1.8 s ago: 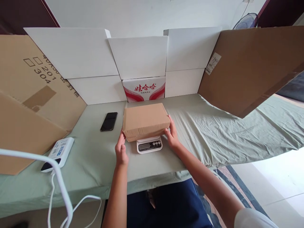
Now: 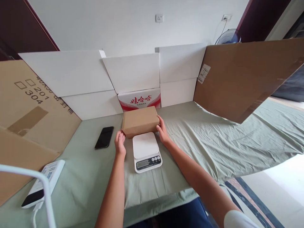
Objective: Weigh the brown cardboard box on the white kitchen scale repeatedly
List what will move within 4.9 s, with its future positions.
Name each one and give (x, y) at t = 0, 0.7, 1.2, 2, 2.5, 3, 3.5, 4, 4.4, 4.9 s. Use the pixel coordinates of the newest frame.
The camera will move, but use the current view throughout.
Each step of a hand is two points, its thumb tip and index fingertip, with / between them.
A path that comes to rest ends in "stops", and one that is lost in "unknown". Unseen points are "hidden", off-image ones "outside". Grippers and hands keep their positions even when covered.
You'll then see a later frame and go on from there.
small brown cardboard box: (140, 122) (140, 123) (140, 123) (141, 119) (143, 134) (143, 135) (142, 135) (142, 133) (134, 119) (138, 122)
left hand: (119, 132)/(123, 129) (117, 133)/(121, 128) (117, 132)/(122, 128) (118, 136)/(121, 128) (121, 160)/(119, 143) (118, 160)/(118, 144) (116, 159)/(117, 144) (115, 159)/(116, 143) (113, 134)/(114, 126) (117, 133)/(120, 126)
right hand: (158, 124)/(157, 115) (156, 124)/(157, 116) (156, 124)/(157, 116) (158, 125)/(160, 114) (164, 140)/(167, 126) (164, 139)/(165, 126) (163, 140)/(164, 126) (163, 139)/(164, 126) (152, 127)/(155, 114) (151, 125)/(154, 114)

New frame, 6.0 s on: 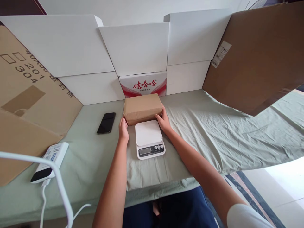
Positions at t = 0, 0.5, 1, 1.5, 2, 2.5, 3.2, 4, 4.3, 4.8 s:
small brown cardboard box: (143, 109) (142, 105) (144, 113) (146, 124) (146, 125) (146, 125) (146, 125) (143, 101) (144, 106) (143, 108)
left hand: (123, 118)/(127, 114) (122, 120)/(124, 113) (121, 131)/(122, 122) (119, 147)/(121, 134) (119, 147)/(122, 134) (118, 147)/(121, 134) (115, 148)/(117, 133) (117, 121)/(121, 113) (121, 118)/(125, 113) (120, 118)/(123, 114)
right hand: (156, 115)/(159, 103) (156, 115)/(163, 102) (161, 124)/(167, 109) (165, 134)/(171, 118) (165, 133)/(169, 118) (164, 134)/(169, 118) (168, 133)/(173, 117) (162, 113)/(167, 100) (159, 111)/(163, 102) (158, 111)/(160, 102)

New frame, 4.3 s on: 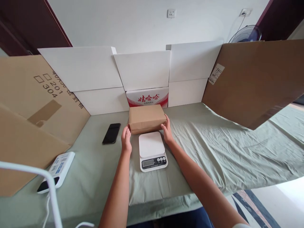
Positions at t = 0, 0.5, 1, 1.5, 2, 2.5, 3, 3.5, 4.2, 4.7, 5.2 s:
small brown cardboard box: (147, 119) (146, 121) (146, 121) (146, 121) (148, 120) (149, 133) stops
left hand: (127, 130)/(129, 125) (125, 129)/(127, 125) (124, 129)/(127, 124) (127, 129)/(128, 124) (132, 139)/(128, 126) (128, 159)/(124, 143) (127, 158)/(125, 143) (127, 160)/(125, 145) (127, 160)/(124, 144) (112, 156)/(114, 144) (120, 157)/(122, 143)
right hand: (162, 124)/(165, 115) (161, 124)/(163, 115) (162, 123)/(163, 115) (161, 124)/(163, 115) (162, 132)/(169, 117) (169, 146)/(172, 130) (170, 144)/(172, 129) (171, 144)/(173, 130) (172, 144)/(174, 130) (183, 133)/(184, 125) (179, 133)/(176, 127)

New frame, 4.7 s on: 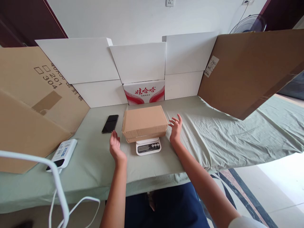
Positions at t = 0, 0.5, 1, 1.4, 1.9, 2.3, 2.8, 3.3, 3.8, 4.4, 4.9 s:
small brown cardboard box: (145, 124) (145, 124) (145, 124) (145, 123) (142, 106) (142, 110) stops
left hand: (111, 141)/(113, 131) (118, 141)/(120, 130) (119, 141)/(122, 132) (119, 142)/(123, 132) (119, 117)/(125, 112) (120, 118)/(128, 115) (117, 119)/(125, 114) (118, 119)/(126, 115) stops
right hand: (175, 122)/(177, 115) (172, 122)/(170, 117) (169, 123)/(168, 116) (169, 124)/(167, 117) (157, 113)/(161, 102) (154, 116)/(157, 106) (156, 115)/(161, 106) (156, 116)/(159, 108) stops

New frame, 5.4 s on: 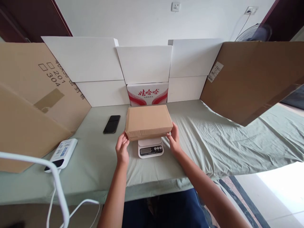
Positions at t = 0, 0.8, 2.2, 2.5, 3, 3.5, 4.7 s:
small brown cardboard box: (149, 122) (149, 126) (149, 126) (149, 127) (149, 116) (148, 113) (147, 114)
left hand: (128, 139)/(125, 131) (132, 146)/(126, 135) (129, 144)/(127, 135) (130, 144)/(127, 135) (129, 134)/(127, 126) (130, 123)/(131, 119) (124, 120)/(130, 117)
right hand: (168, 133)/(170, 122) (168, 136)/(170, 125) (171, 133)/(171, 123) (170, 134)/(170, 123) (168, 126)/(170, 115) (160, 119)/(164, 111) (169, 113)/(167, 110)

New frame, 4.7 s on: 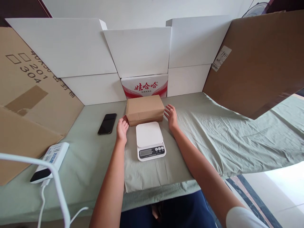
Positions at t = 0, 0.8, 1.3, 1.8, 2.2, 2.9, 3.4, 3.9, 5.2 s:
small brown cardboard box: (145, 110) (145, 110) (145, 109) (149, 114) (148, 123) (147, 123) (148, 124) (148, 124) (143, 107)
left hand: (119, 118)/(126, 115) (121, 118)/(127, 115) (121, 118)/(126, 114) (121, 142)/(124, 128) (120, 150)/(122, 135) (118, 149)/(121, 135) (117, 149)/(121, 135) (115, 149)/(119, 135) (118, 117)/(125, 113)
right hand: (170, 109)/(168, 105) (156, 117)/(162, 104) (155, 117)/(162, 104) (161, 132)/(175, 112) (162, 138)/(173, 117) (167, 136)/(173, 118) (174, 129)/(176, 115) (177, 127)/(174, 116) (165, 109)/(162, 101)

